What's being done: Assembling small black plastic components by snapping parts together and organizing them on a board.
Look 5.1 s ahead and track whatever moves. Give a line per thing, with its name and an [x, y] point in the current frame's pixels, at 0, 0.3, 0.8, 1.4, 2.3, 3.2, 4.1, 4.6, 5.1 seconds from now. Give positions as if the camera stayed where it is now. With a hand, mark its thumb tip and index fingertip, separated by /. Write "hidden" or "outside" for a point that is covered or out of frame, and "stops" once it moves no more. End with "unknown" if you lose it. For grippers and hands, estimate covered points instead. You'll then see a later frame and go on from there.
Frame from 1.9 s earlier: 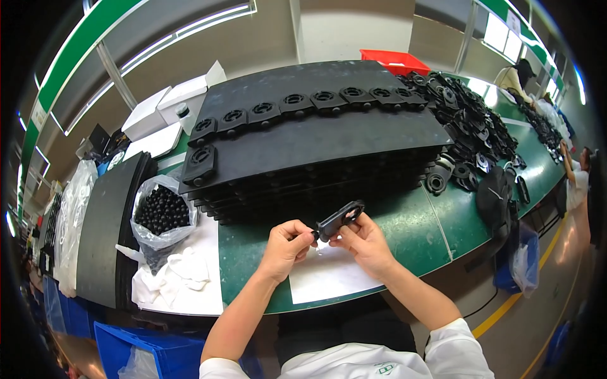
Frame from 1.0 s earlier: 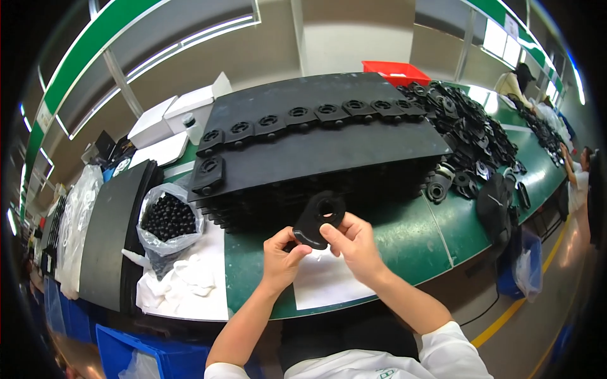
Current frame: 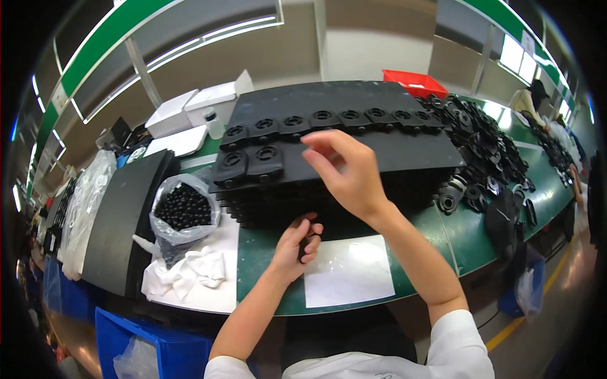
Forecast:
black plastic plate with round hole: [450, 198] [443, 197] [427, 235] [403, 250] [342, 257] [368, 246] [367, 233] [361, 234] [349, 233]
handful of small black knobs: [304, 246] [303, 243] [304, 245] [307, 244] [307, 239] [323, 241] [325, 243] [322, 245] [316, 250]
left hand: [305, 219]/[315, 216] [297, 219]/[312, 229] [309, 226]/[315, 220] [309, 226]/[316, 225] [312, 228]/[316, 220] [327, 244]/[328, 235] [333, 246]/[335, 235] [335, 249]/[335, 240] [338, 262]/[332, 253]
right hand: [312, 155]/[311, 145] [441, 202]/[440, 192] [440, 234]/[433, 223] [414, 251]/[413, 244] [353, 261]/[352, 254] [366, 253]/[365, 245] [367, 242]/[368, 233] [363, 240]/[361, 232] [355, 246]/[351, 233]

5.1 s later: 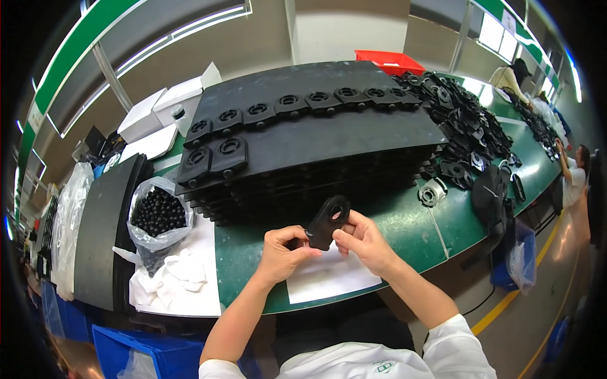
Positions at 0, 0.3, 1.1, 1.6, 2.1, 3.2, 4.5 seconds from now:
black plastic plate with round hole: [328, 223] [303, 193] [265, 147] stops
black plastic plate with round hole: [432, 192] [432, 192] [432, 192] [426, 204] [413, 229] [322, 252] [345, 252]
handful of small black knobs: [295, 244] [290, 238] [282, 242] [283, 239] [293, 228] hidden [307, 235]
left hand: [319, 253]/[312, 245] [312, 243]/[308, 224] [285, 216]/[297, 211] [284, 217]/[296, 214] [294, 225]/[296, 215] unknown
right hand: [335, 236]/[330, 223] [324, 198]/[319, 174] [373, 135]/[368, 119] [431, 221]/[427, 208] [426, 229]/[412, 213] [333, 253]/[332, 245] [353, 250]/[358, 247]

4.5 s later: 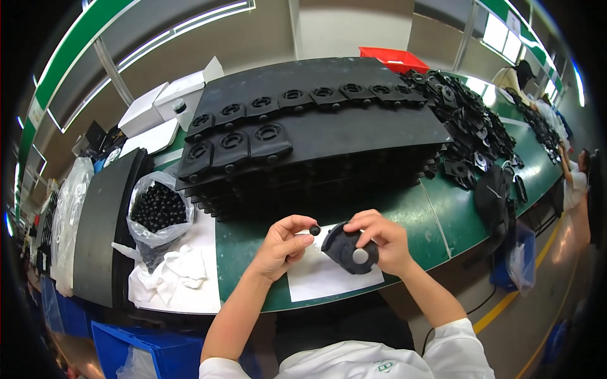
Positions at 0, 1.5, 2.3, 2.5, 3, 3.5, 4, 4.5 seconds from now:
black plastic plate with round hole: [349, 249] [332, 221] [314, 130] [309, 132] stops
black plastic plate with round hole: hidden hidden hidden hidden [443, 170] [442, 196] [454, 200] [448, 211]
handful of small black knobs: [310, 231] [297, 242] [283, 239] [280, 239] [285, 232] [285, 232] [290, 224] [294, 224]
left hand: [313, 238]/[314, 224] [326, 250]/[312, 239] [291, 224]/[294, 205] [287, 228]/[290, 208] [277, 206]/[295, 218] [287, 214]/[291, 209] [289, 214]/[295, 211] [295, 223]/[296, 209]
right hand: [357, 247]/[362, 245] [340, 232]/[334, 221] [322, 118]/[323, 108] [330, 114]/[330, 107] [443, 176]/[443, 161] [441, 208]/[456, 197] [458, 216]/[473, 206] [448, 230]/[455, 203]

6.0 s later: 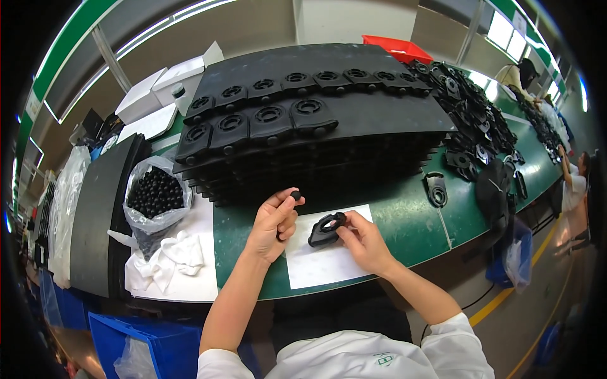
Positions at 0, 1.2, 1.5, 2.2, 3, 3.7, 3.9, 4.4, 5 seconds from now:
black plastic plate with round hole: [327, 230] [357, 232] [348, 236] [353, 209] [332, 228] [353, 110] stops
black plastic plate with round hole: [435, 189] [435, 189] [435, 189] [435, 189] [435, 189] [435, 189] [435, 189] [429, 205] [409, 225]
handful of small black knobs: [292, 203] [312, 215] [312, 214] [320, 221] [300, 226] [290, 215] [286, 220] [288, 212] [296, 203]
left hand: [291, 199]/[295, 191] [313, 221]/[313, 209] [312, 221]/[315, 207] [319, 224]/[318, 218] [323, 241]/[315, 224] [287, 214]/[292, 198] [288, 202]/[294, 197] [281, 193]/[298, 202] [296, 200]/[301, 194]
right hand: [338, 233]/[336, 225] [359, 232]/[366, 226] [362, 245]/[362, 242] [352, 213]/[352, 206] [340, 229]/[336, 220] [377, 100]/[377, 96] [441, 123]/[441, 108] [425, 224]/[425, 212] [420, 228]/[416, 216]

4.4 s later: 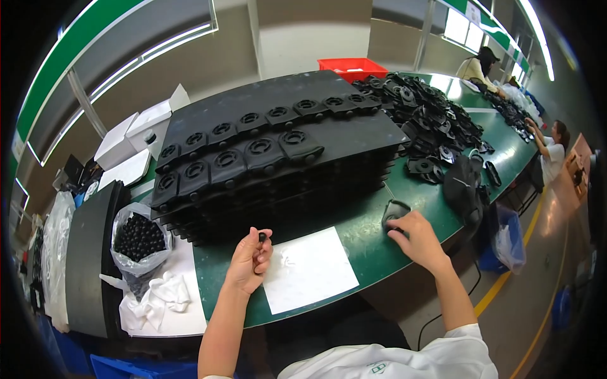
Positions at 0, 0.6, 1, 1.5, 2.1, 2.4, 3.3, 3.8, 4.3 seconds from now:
black plastic plate with round hole: [396, 216] [376, 240] [300, 255] [296, 258] [293, 268] [319, 241] [317, 261] [316, 230] [316, 234]
handful of small black knobs: [260, 244] [266, 236] [266, 234] [267, 234] [269, 234] [277, 238] [285, 245] [288, 247] [287, 250]
left hand: [250, 228]/[268, 234] [265, 233]/[270, 226] [263, 231]/[269, 225] unknown
right hand: [395, 235]/[393, 224] [389, 240]/[383, 230] [312, 257]/[307, 251] [309, 258]/[306, 252] [306, 266]/[300, 259] [320, 245]/[314, 237] [329, 259]/[328, 257] [317, 238]/[313, 226] [316, 239]/[316, 232]

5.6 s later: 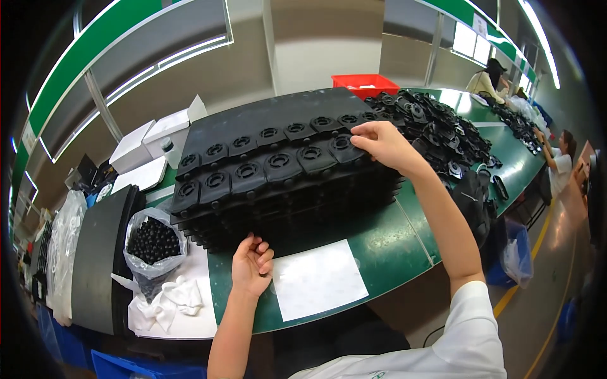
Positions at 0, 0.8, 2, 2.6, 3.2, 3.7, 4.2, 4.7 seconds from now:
black plastic plate with round hole: [316, 158] [317, 256] [316, 269] [314, 268] [316, 157] stops
black plastic plate with round hole: hidden hidden hidden hidden hidden hidden [419, 148] [350, 245]
handful of small black knobs: [260, 261] hidden hidden hidden [260, 259] [269, 243] [269, 244] [269, 237]
left hand: [251, 234]/[257, 241] [278, 243]/[299, 252] [282, 247]/[292, 269] [291, 254]/[291, 266] [248, 246]/[255, 236] [264, 249]/[262, 236] [261, 240]/[273, 244] [265, 237]/[271, 227]
right hand: [355, 141]/[354, 135] [346, 272]/[335, 269] [355, 270]/[337, 271] [350, 269]/[334, 268] [328, 180]/[327, 165] [427, 157]/[425, 142] [422, 155]/[420, 155] [363, 248]/[356, 241]

